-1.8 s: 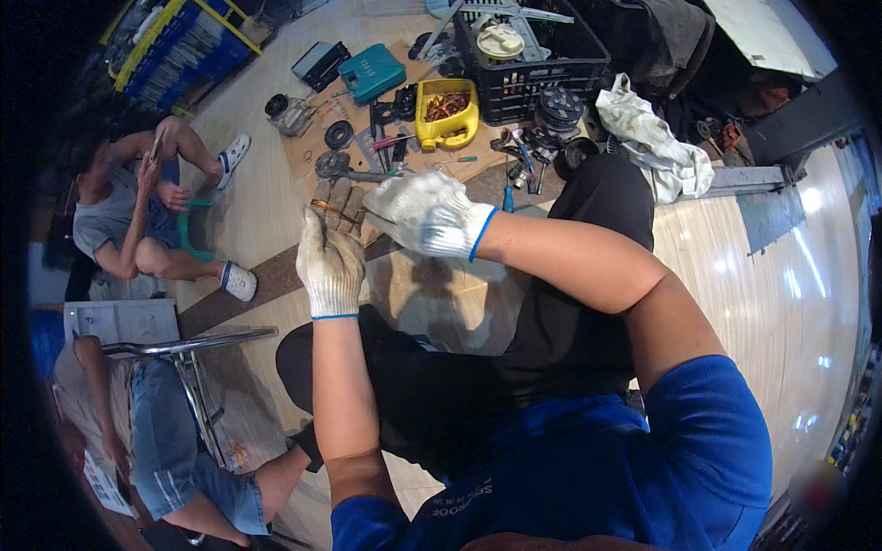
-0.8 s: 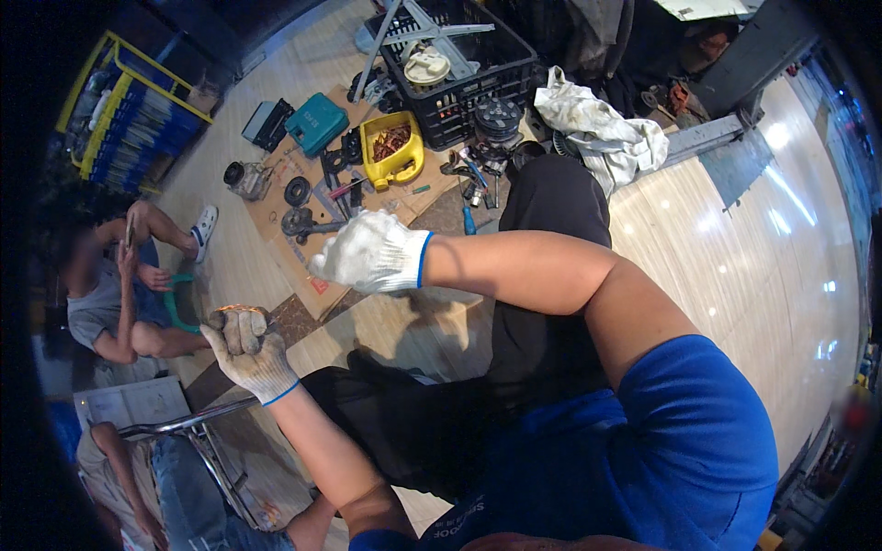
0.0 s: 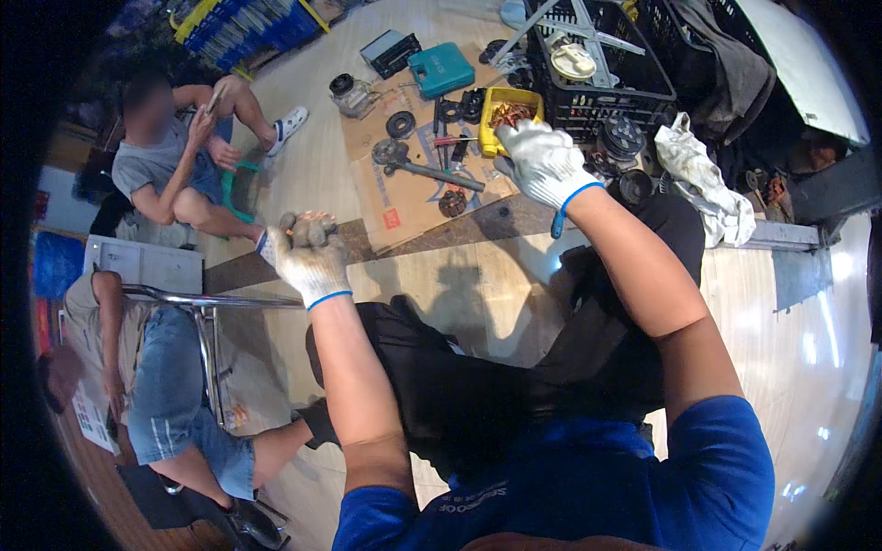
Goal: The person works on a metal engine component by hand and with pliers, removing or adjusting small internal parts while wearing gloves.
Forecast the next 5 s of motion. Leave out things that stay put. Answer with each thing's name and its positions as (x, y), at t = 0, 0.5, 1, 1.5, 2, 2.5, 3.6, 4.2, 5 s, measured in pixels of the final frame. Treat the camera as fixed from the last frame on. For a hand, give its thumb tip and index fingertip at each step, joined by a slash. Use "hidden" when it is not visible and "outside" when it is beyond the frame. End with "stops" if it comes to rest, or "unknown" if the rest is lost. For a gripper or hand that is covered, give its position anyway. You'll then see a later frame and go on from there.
copper wire bundle: (309, 218) (409, 189) (412, 194) (420, 189) (413, 187) (450, 195) (449, 206) (449, 182) (461, 191)
left hand: (266, 226)/(288, 225) (381, 193)/(388, 190) (390, 192)/(408, 187) (406, 202)/(413, 193) (421, 198)/(417, 195) (450, 209)/(459, 222) (461, 219)/(463, 219) (443, 201)/(455, 213) (453, 210)/(469, 208)
right hand: (502, 159)/(511, 142) (434, 204)/(425, 180) (432, 207)/(434, 190) (443, 184)/(445, 179) (440, 199)/(440, 191) (456, 212)/(438, 179) (449, 199)/(444, 188) (468, 148)/(448, 159) (455, 167)/(455, 173)

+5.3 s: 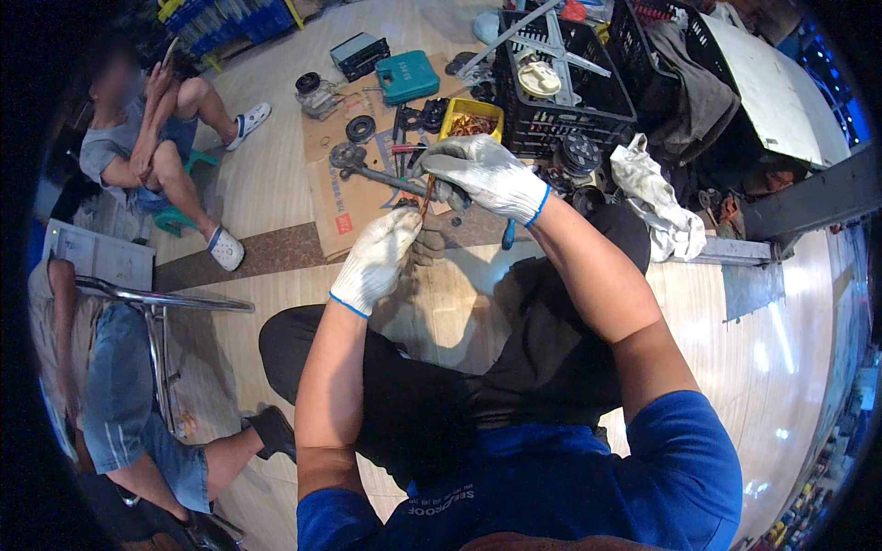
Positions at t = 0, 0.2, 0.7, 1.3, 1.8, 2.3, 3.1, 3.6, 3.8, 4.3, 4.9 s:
left hand: (406, 211)/(422, 213) (429, 218)/(436, 224) (416, 220)/(419, 207) (424, 210)/(434, 220) (420, 214)/(426, 217) (421, 214)/(426, 227) (418, 221)/(428, 243) (399, 199)/(421, 196) (426, 222)/(427, 220) (426, 207)/(422, 218) (419, 208)/(436, 210)
right hand: (438, 181)/(419, 170) (433, 162)/(429, 161) (426, 147)/(428, 167) (421, 175)/(422, 185) (421, 178)/(421, 179) (426, 159)/(428, 164) (429, 173)/(422, 178) (434, 143)/(433, 157) (426, 162)/(432, 173) (421, 169)/(422, 162) (426, 196)/(408, 186)

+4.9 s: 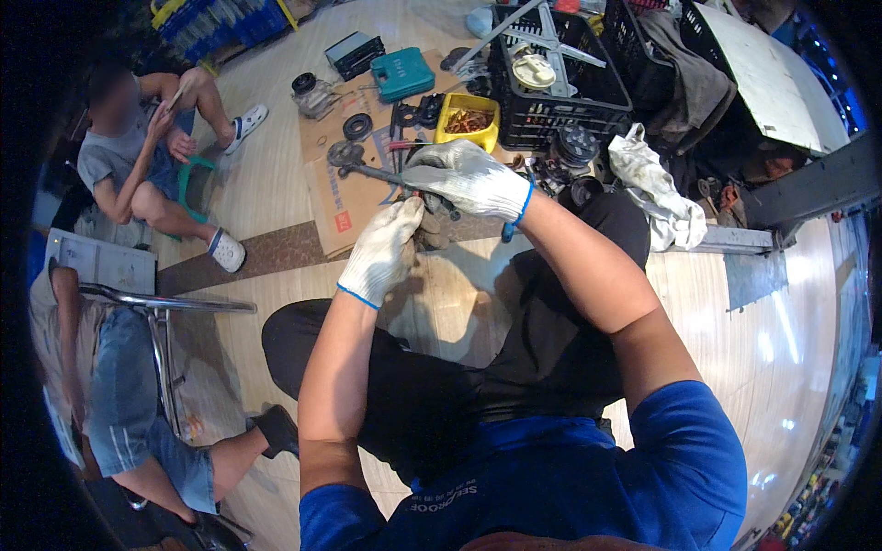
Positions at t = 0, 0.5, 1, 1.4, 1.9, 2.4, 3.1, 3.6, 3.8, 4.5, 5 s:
copper wire bundle: (419, 196) (429, 186) (432, 183) (420, 185) (418, 179) (418, 183) (412, 194) (418, 182) (421, 178) (421, 187) (418, 195)
left hand: (413, 203)/(431, 204) (410, 208)/(432, 210) (423, 205)/(429, 220) (423, 204)/(417, 200) (416, 204)/(427, 215) (416, 204)/(421, 220) (413, 206)/(410, 211) (415, 204)/(408, 199) (408, 200)/(420, 218) (410, 203)/(424, 220) (412, 206)/(424, 212)
right hand: (419, 190)/(401, 181) (421, 149)/(422, 151) (423, 145)/(423, 150) (413, 154)/(421, 158) (416, 181)/(407, 170) (411, 192)/(413, 185) (412, 181)/(410, 176) (418, 147)/(414, 160) (430, 152)/(409, 158) (422, 154)/(416, 165) (415, 177)/(415, 182)

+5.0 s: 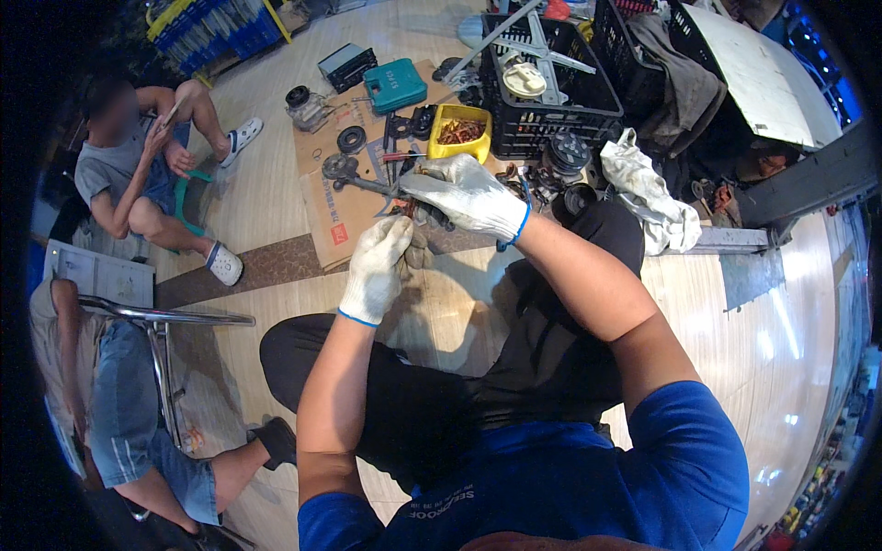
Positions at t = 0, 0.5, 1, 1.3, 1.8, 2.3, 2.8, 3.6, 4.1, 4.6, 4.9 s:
copper wire bundle: (411, 208) (408, 213) (411, 207) (409, 212) (391, 209) (390, 203) (386, 210) (388, 204) (383, 208) (385, 209) (398, 205)
left hand: (405, 219)/(417, 225) (404, 221)/(417, 227) (411, 225)/(407, 225) (406, 222)/(414, 231) (396, 227)/(405, 231) (383, 211)/(380, 203) (374, 226)/(391, 222) (393, 218)/(377, 217) (392, 216)/(381, 219) (397, 215)/(383, 217) (400, 214)/(397, 222)
right hand: (407, 191)/(408, 195) (405, 198)/(405, 199) (415, 196)/(416, 194) (413, 200)/(403, 189) (408, 207)/(395, 192) (402, 201)/(407, 190) (387, 185)/(388, 195) (392, 184)/(406, 184) (391, 191)/(404, 193) (393, 187)/(410, 191) (399, 189)/(419, 188)

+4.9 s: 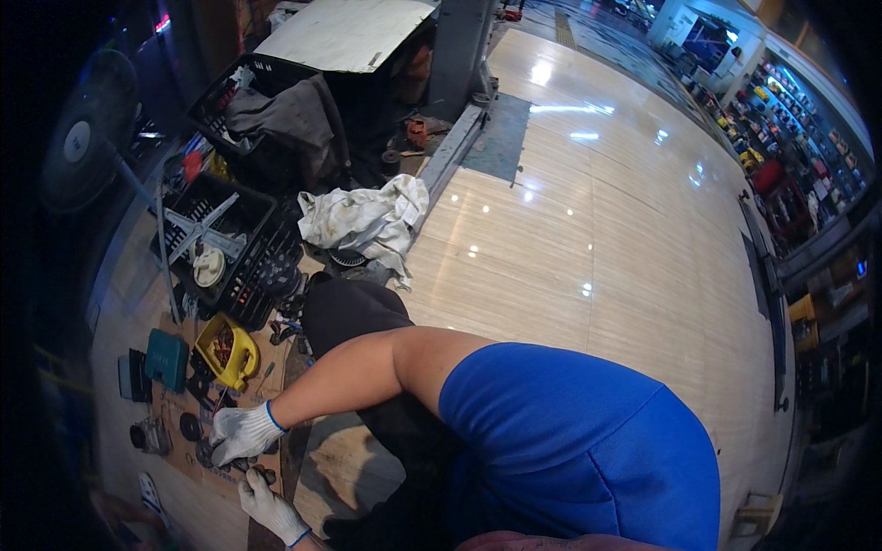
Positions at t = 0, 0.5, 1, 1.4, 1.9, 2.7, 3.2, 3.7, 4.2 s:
copper wire bundle: (237, 467) (235, 471) (238, 471) (244, 466) (241, 464) (241, 467) (239, 467) (190, 425) (231, 480)
left hand: (245, 469)/(253, 470) (244, 474)/(242, 483) (243, 480)/(253, 489) (249, 478)/(256, 486) (248, 480)/(246, 487) (246, 479)/(241, 485) (244, 479)/(242, 483) (232, 491)/(223, 489) (228, 483)/(223, 472)
right hand: (222, 464)/(229, 447) (218, 462)/(225, 451) (247, 463)/(236, 448) (248, 449)/(240, 439) (248, 453)/(239, 436) (245, 457)/(244, 438) (248, 443)/(243, 434) (208, 415)/(214, 407) (248, 473)/(262, 480)

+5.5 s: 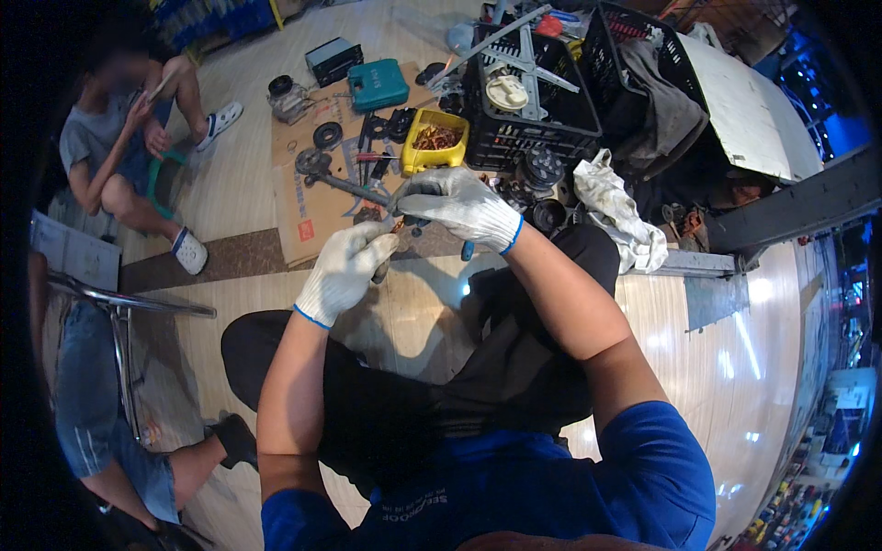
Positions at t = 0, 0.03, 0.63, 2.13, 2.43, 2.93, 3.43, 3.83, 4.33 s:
copper wire bundle: (397, 225) (398, 224) (395, 228) (381, 197) (371, 194) (411, 233) (364, 186) (372, 199) (389, 218)
left hand: (393, 239)/(397, 249) (394, 240)/(397, 250) (393, 244)/(385, 240) (373, 211)/(379, 213) (367, 208)/(379, 209) (407, 245)/(401, 239) (363, 197)/(372, 199) (369, 203)/(369, 204) (381, 225)/(390, 236)
right hand: (405, 210)/(398, 203) (405, 211)/(398, 204) (402, 216)/(398, 210) (396, 198)/(387, 189) (388, 205)/(383, 195) (402, 199)/(402, 195) (392, 185)/(390, 181) (391, 205)/(386, 192) (401, 225)/(387, 204)

